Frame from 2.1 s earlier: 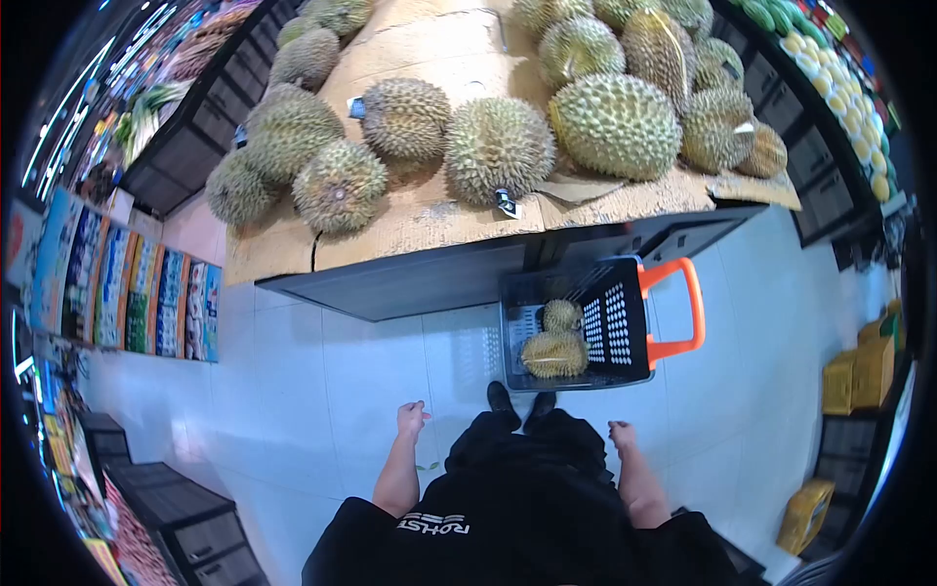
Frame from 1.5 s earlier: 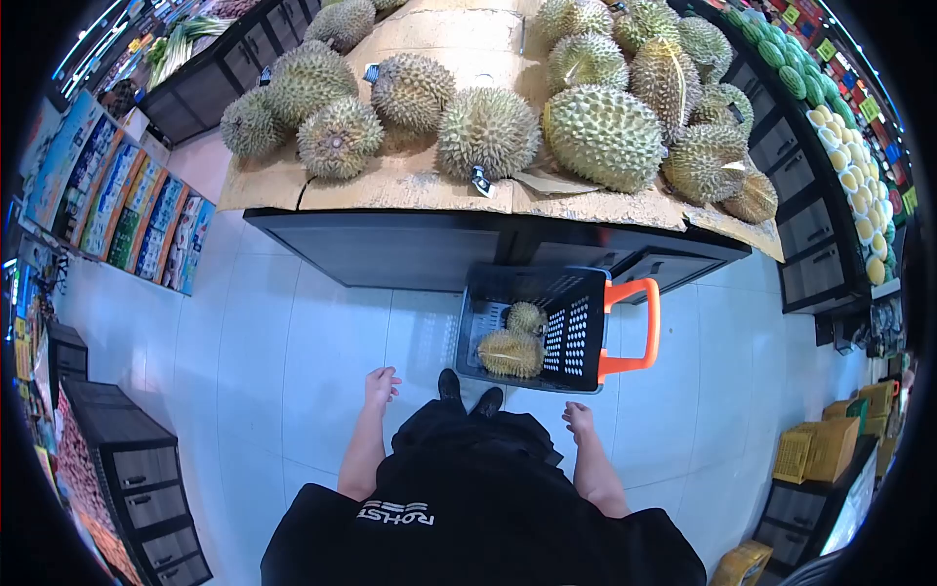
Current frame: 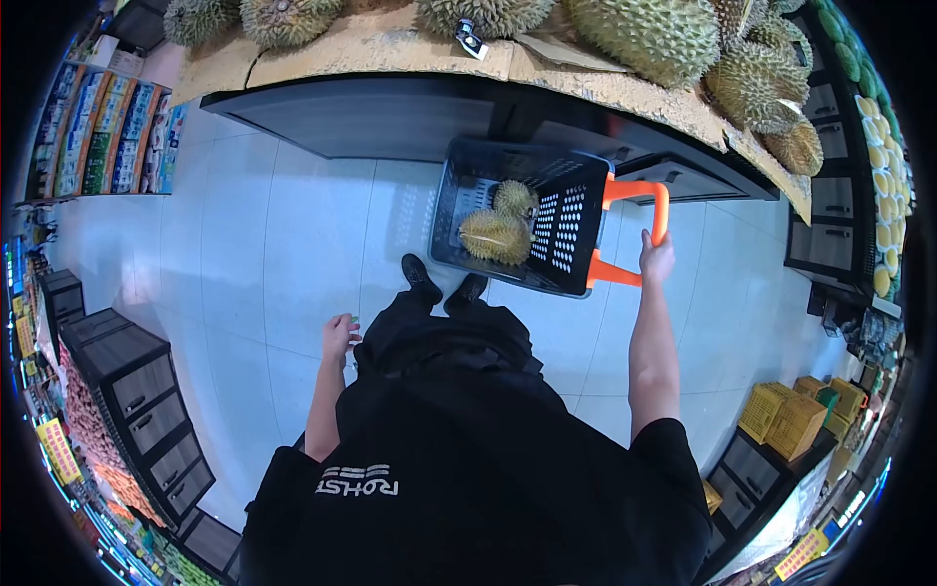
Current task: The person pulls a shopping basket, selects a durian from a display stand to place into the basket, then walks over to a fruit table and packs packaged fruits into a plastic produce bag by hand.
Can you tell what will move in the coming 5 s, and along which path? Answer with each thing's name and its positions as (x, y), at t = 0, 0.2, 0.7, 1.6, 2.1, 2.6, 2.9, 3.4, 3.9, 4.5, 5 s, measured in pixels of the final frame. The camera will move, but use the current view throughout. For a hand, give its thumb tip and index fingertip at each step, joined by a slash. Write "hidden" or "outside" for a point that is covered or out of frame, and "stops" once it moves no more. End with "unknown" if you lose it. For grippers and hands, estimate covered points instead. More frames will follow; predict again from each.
black shopping basket with orange handle: (520, 218) (513, 216) (489, 211) (445, 206) (427, 206) (414, 205) (406, 204) (391, 202) (374, 200) (353, 198) (340, 184)
left hand: (349, 314)/(352, 317) (352, 303)/(355, 306) (347, 306)/(351, 309) (329, 296)/(335, 301) (319, 292)/(325, 295) (315, 298)/(320, 300) (310, 300)/(317, 303) (303, 301)/(311, 304) (296, 297)/(302, 298) (304, 298)/(312, 301) (344, 258)/(350, 261)
right hand: (643, 230)/(660, 235) (637, 228)/(653, 232) (613, 219)/(630, 224) (563, 205)/(579, 207) (540, 197)/(557, 201) (521, 195)/(536, 199) (510, 193)/(525, 197) (488, 189)/(503, 194) (464, 189)/(479, 191) (427, 195)/(443, 191) (394, 201)/(420, 158)

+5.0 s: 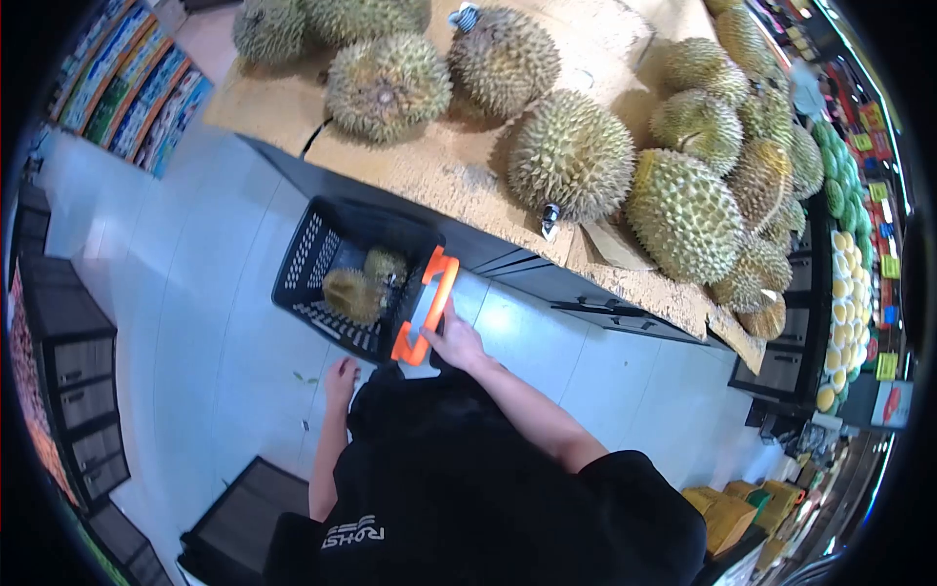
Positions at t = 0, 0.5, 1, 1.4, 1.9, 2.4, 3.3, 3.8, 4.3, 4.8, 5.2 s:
black shopping basket with orange handle: (360, 280) (352, 276) (331, 274) (300, 273) (253, 271) (218, 256) (181, 203) (171, 172) (179, 143) (206, 102) (227, 75)
left hand: (353, 358)/(355, 360) (432, 341)/(416, 330) (415, 317)/(407, 318) (384, 305)/(376, 305) (331, 296)/(325, 292) (277, 281)/(274, 280) (183, 256)/(185, 265) (164, 223)/(166, 230) (160, 192)/(161, 196) (169, 150)/(170, 151) (182, 119)/(181, 124)
right hand: (424, 331)/(453, 293) (428, 277)/(429, 258) (410, 263)/(410, 247) (373, 247)/(373, 235) (325, 235)/(326, 226) (277, 227)/(282, 221) (206, 239)/(221, 243) (178, 211)/(189, 218) (169, 179)/(179, 190) (177, 138)/(184, 153) (191, 107)/(196, 121)

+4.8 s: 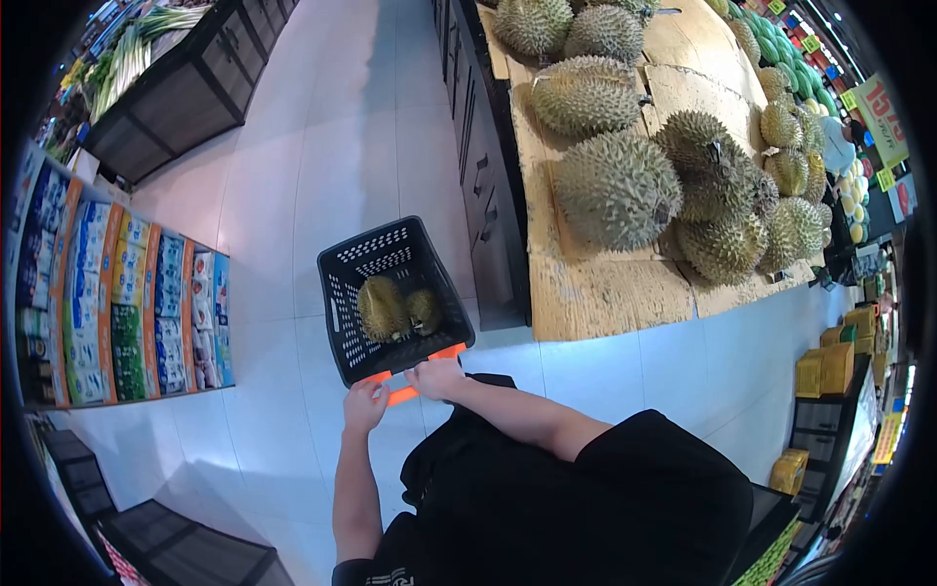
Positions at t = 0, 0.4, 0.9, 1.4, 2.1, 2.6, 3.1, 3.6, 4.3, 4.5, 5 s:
black shopping basket with orange handle: (395, 302) (387, 251) (363, 200) (355, 164) (371, 120) (384, 84) (384, 63) (381, 45) (391, 32) (394, 32) (402, 33)
left hand: (387, 389)/(378, 388) (363, 340)/(356, 345) (341, 270)/(335, 278) (336, 221)/(326, 234) (336, 171)/(331, 181) (340, 127)/(340, 134) (349, 97)/(348, 105) (358, 77)/(356, 86) (380, 51)/(369, 64) stops
right hand: (407, 373)/(425, 381) (386, 322)/(401, 334) (362, 258)/(373, 270) (360, 207)/(368, 215) (362, 153)/(369, 165) (368, 111)/(373, 124) (374, 86)/(379, 93) (385, 58)/(391, 65) (390, 48)/(396, 54) stops

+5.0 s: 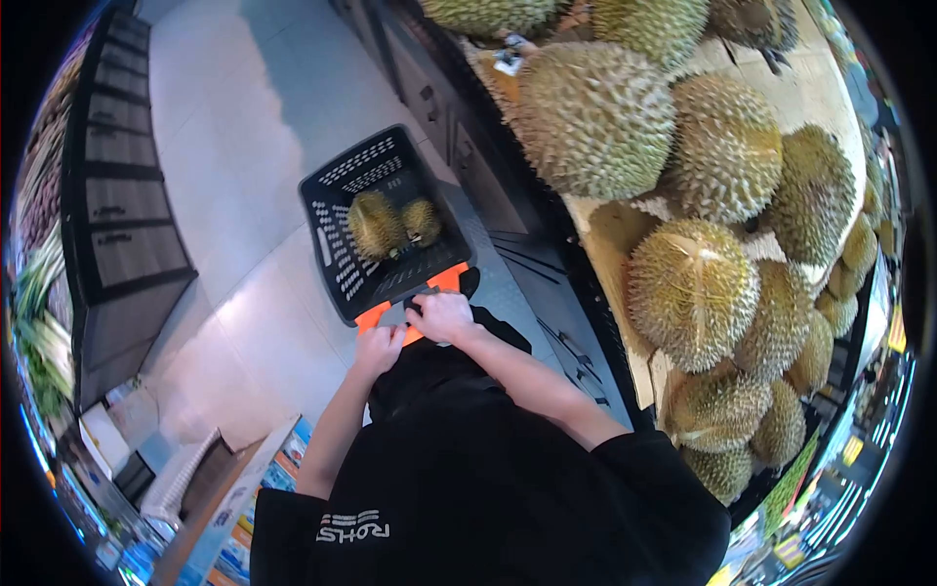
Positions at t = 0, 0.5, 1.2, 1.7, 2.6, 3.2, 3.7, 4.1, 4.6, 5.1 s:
black shopping basket with orange handle: (387, 224) (387, 220) (371, 216) (358, 213) stops
left hand: (404, 327)/(401, 334) (395, 303)/(387, 313) (419, 299)/(413, 281) (415, 301)/(412, 281) (411, 296)/(407, 279) stops
right hand: (412, 312)/(420, 307) (406, 283)/(414, 274) (416, 295)/(417, 272) (411, 298)/(413, 276) (410, 290)/(411, 268) stops

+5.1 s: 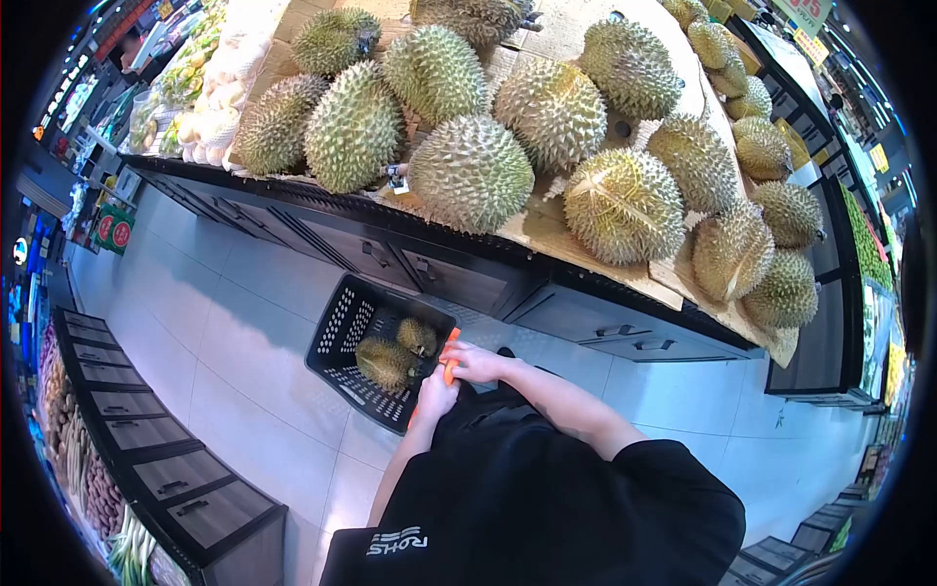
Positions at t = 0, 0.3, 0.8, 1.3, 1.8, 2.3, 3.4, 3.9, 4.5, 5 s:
black shopping basket with orange handle: (382, 352) (381, 355) (375, 357) (381, 353) (387, 351) (381, 354) (426, 321) stops
left hand: (457, 380)/(446, 370) (457, 377)/(447, 366) (457, 382)/(444, 368) (459, 376)/(449, 367) (456, 378)/(446, 372) (454, 376)/(444, 373) (611, 164)/(607, 144) (623, 35)/(577, 26) (613, 30)/(578, 40) (611, 31)/(596, 44)

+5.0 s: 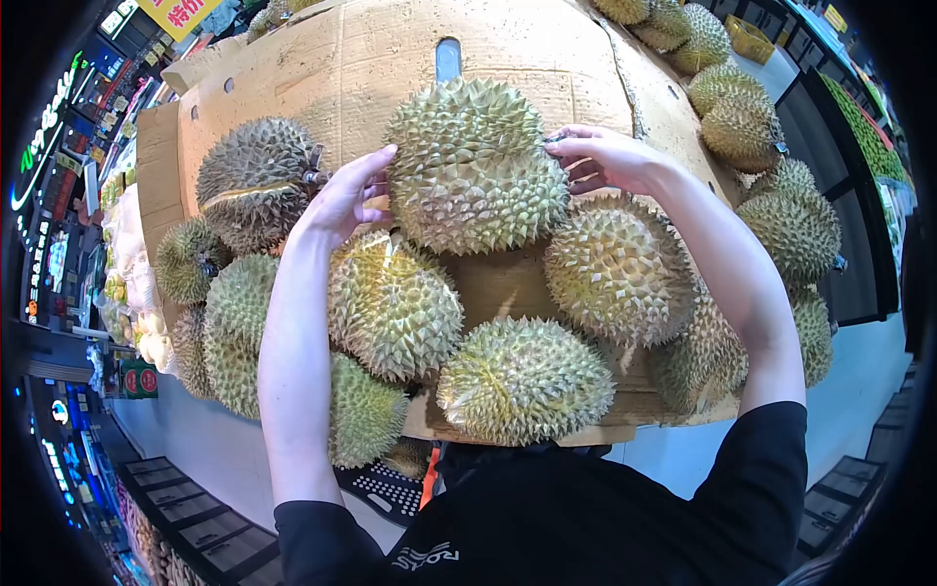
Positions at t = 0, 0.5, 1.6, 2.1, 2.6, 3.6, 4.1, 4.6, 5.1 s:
large green durian: (476, 167) (475, 167) (476, 167) (474, 168) (475, 167) (456, 126) (437, 231) (458, 390) (464, 458)
left hand: (394, 147)/(402, 160) (391, 157)/(386, 157) (401, 170)/(373, 160) (401, 170)/(375, 162) (401, 168)/(379, 159) (370, 162)/(345, 113) (341, 362)/(266, 232) (386, 484)/(278, 418) (381, 529)/(335, 487)
right hand: (547, 147)/(551, 157) (549, 148)/(551, 153) (547, 148)/(549, 157) (546, 147)/(550, 157) (543, 146)/(548, 155) (554, 127)/(557, 101) (598, 282)/(602, 160) (626, 421)/(634, 283) (599, 492)/(611, 391)

